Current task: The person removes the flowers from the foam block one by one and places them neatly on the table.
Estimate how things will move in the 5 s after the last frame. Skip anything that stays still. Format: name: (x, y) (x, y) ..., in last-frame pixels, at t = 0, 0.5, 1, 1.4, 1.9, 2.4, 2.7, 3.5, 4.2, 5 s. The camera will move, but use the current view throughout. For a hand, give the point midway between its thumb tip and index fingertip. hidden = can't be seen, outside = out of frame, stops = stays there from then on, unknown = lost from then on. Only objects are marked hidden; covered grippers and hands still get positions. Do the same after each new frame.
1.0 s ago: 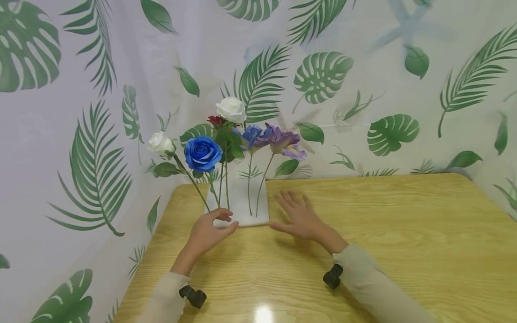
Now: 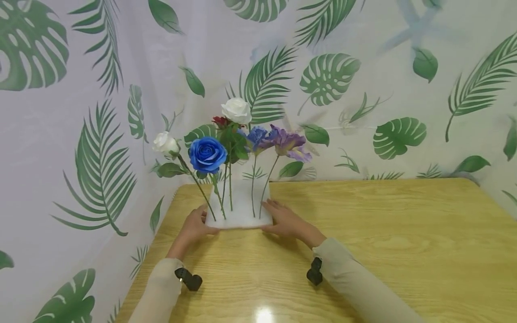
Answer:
white foam block: (240, 205) (241, 204) (257, 205) (274, 207) (296, 208) (323, 207) (337, 207) (356, 204) stops
small white rose: (185, 167) (187, 167) (206, 168) (227, 167) (254, 166) (288, 164) (305, 163) (329, 161) stops
blue rose: (213, 177) (216, 177) (236, 178) (257, 179) (287, 178) (325, 176) (341, 174) (371, 168) stops
left hand: (225, 213) (226, 214) (240, 215) (256, 220) (275, 218) (300, 215) (312, 214) (331, 212) (335, 205) (343, 200)
right hand: (270, 210) (273, 211) (288, 213) (305, 215) (328, 217) (355, 218) (368, 218) (385, 212) stops

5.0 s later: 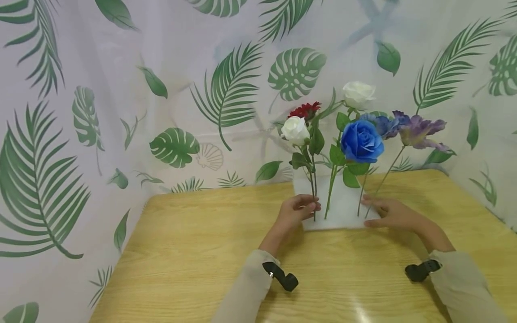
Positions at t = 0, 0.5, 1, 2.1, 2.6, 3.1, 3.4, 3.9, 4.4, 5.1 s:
small white rose: (307, 160) (312, 155) (315, 157) (305, 146) (286, 137) (229, 147) (209, 155) (184, 176) (171, 191) (172, 208)
left hand: (320, 199) (322, 196) (322, 197) (314, 187) (291, 182) (241, 191) (220, 197) (197, 211) (184, 222) (181, 237)

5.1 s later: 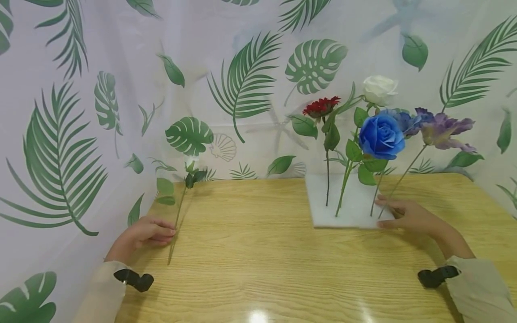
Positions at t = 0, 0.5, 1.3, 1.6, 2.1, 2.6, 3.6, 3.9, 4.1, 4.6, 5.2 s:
small white rose: (183, 196) (183, 205) (182, 210) stops
left hand: (191, 225) (189, 230) (188, 230) (188, 228) (207, 202) (284, 176) (345, 186) (346, 191) (346, 193) stops

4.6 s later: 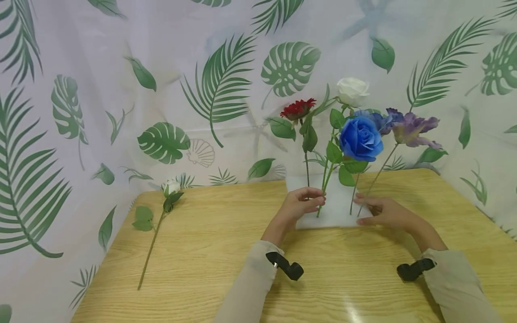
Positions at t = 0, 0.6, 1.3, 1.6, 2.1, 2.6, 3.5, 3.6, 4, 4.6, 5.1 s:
blue rose: (341, 161) (340, 159) (338, 157) (336, 160) (331, 164) (320, 164) (320, 161) (322, 161) (328, 159) (333, 156) (335, 152)

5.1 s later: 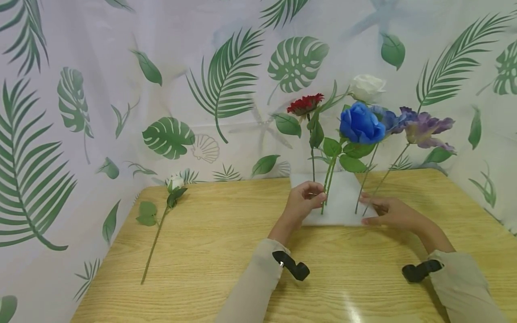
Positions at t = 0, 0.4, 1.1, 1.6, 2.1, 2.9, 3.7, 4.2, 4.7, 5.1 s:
blue rose: (341, 151) (343, 150) (343, 148) (341, 160) (326, 154) (338, 147) (300, 129) (272, 141) (253, 162) (221, 156)
left hand: (327, 191) (329, 191) (329, 191) (331, 192) (331, 189) (325, 184) (286, 178) (255, 186) (236, 197) (221, 200)

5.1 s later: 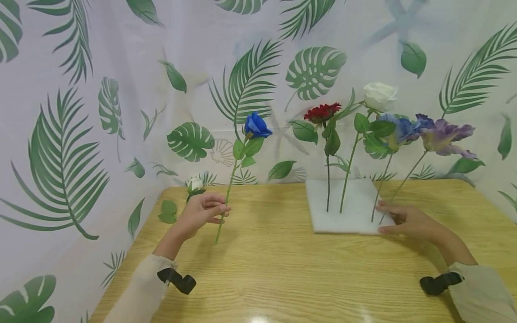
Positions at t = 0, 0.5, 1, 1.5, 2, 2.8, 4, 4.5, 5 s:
blue rose: (238, 160) (218, 176) (206, 191) (203, 199) (201, 205) stops
left hand: (237, 201) (219, 212) (209, 219) (205, 224) (203, 228) (204, 230) (203, 230) (208, 217) (247, 194)

